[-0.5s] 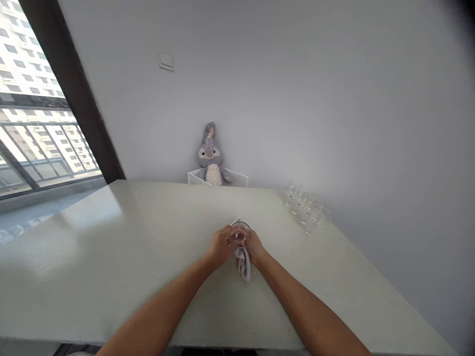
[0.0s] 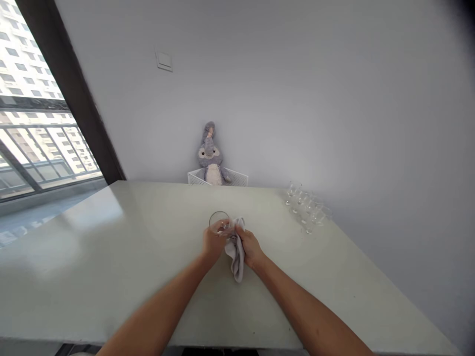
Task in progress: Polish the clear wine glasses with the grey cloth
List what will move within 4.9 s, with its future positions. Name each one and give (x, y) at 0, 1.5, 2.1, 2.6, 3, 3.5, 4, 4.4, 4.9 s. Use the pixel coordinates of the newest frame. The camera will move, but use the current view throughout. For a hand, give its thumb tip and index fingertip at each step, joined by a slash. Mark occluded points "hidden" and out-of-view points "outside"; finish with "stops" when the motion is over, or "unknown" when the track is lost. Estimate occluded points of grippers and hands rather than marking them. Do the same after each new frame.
clear wine glass: (223, 224) (227, 233) (206, 214) (217, 221) (215, 220) (213, 222) (213, 218) (236, 220) (218, 208)
grey cloth: (236, 254) (236, 251) (230, 249) (233, 248) (239, 243) (227, 244) (229, 237) (234, 213) (239, 227)
left hand: (230, 228)/(231, 224) (237, 233)/(238, 229) (219, 220)/(219, 220) (232, 230)/(234, 225) (234, 227)/(234, 227) (231, 226)/(231, 223) (223, 223)/(225, 223) (228, 229)/(230, 231) (220, 220)/(221, 217)
right hand: (237, 224)/(230, 231) (238, 225)/(232, 229) (245, 221)/(234, 231) (234, 236)/(228, 227) (244, 222)/(241, 228) (242, 221)/(228, 222) (243, 221)/(234, 222) (247, 221)/(243, 225) (247, 220)/(241, 226)

